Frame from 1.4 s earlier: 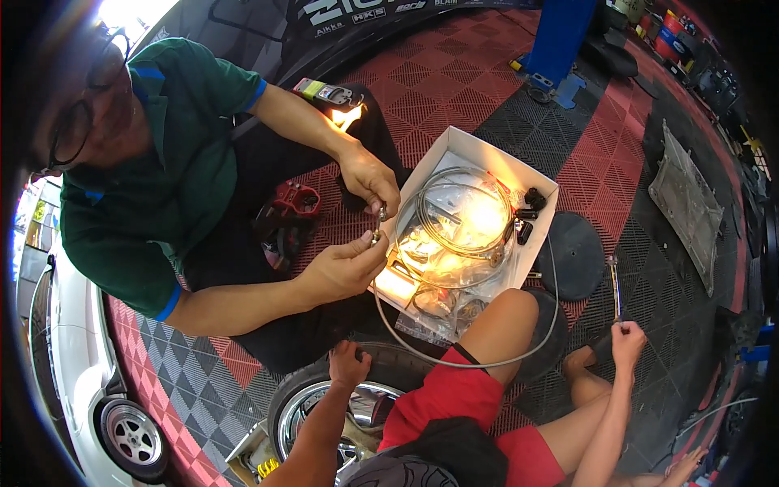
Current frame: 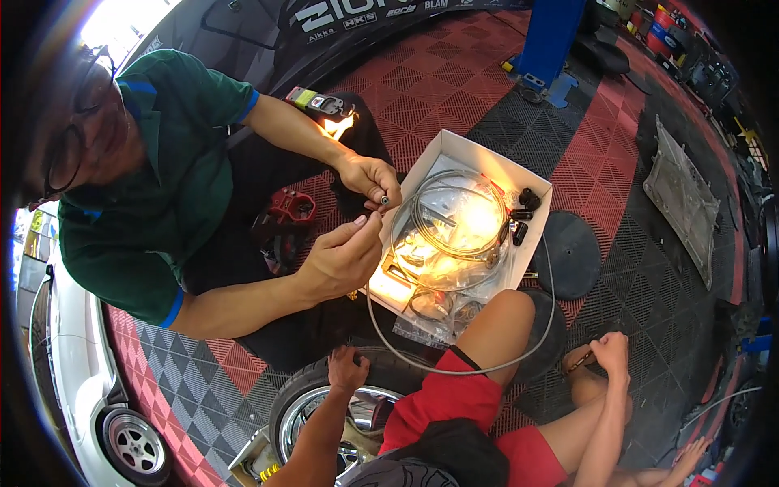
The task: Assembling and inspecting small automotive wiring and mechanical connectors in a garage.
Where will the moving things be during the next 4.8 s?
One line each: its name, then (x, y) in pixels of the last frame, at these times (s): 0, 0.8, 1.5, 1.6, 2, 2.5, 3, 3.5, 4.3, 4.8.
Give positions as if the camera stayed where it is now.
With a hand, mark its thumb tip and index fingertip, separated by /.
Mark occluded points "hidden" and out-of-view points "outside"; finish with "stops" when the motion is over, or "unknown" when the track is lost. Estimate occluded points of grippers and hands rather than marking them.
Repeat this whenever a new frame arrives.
metal ratchet wrench: (584, 359) (590, 340) (582, 343) stops

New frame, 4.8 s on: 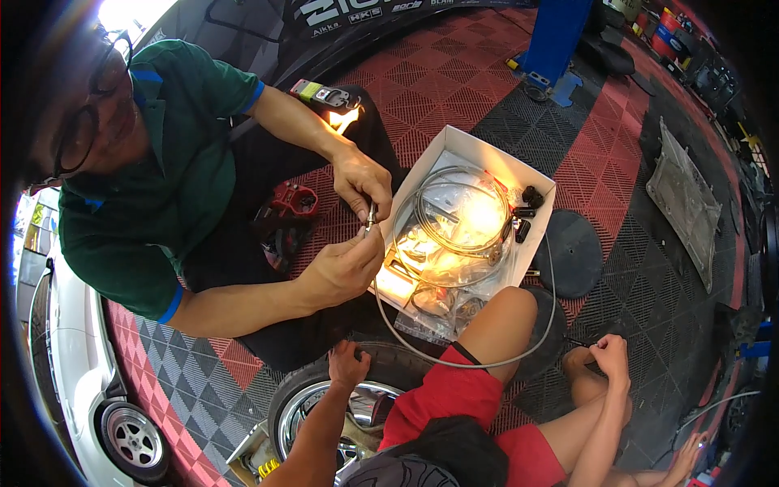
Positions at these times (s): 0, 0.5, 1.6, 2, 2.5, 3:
metal ratchet wrench: (582, 342) (582, 344) (581, 344) (582, 345) (582, 348) (552, 343)
right hand: (596, 348)/(600, 346) (596, 348)/(600, 346) (595, 348)/(601, 346) (596, 348)/(601, 346) (594, 350)/(601, 350) (557, 348)/(553, 351)

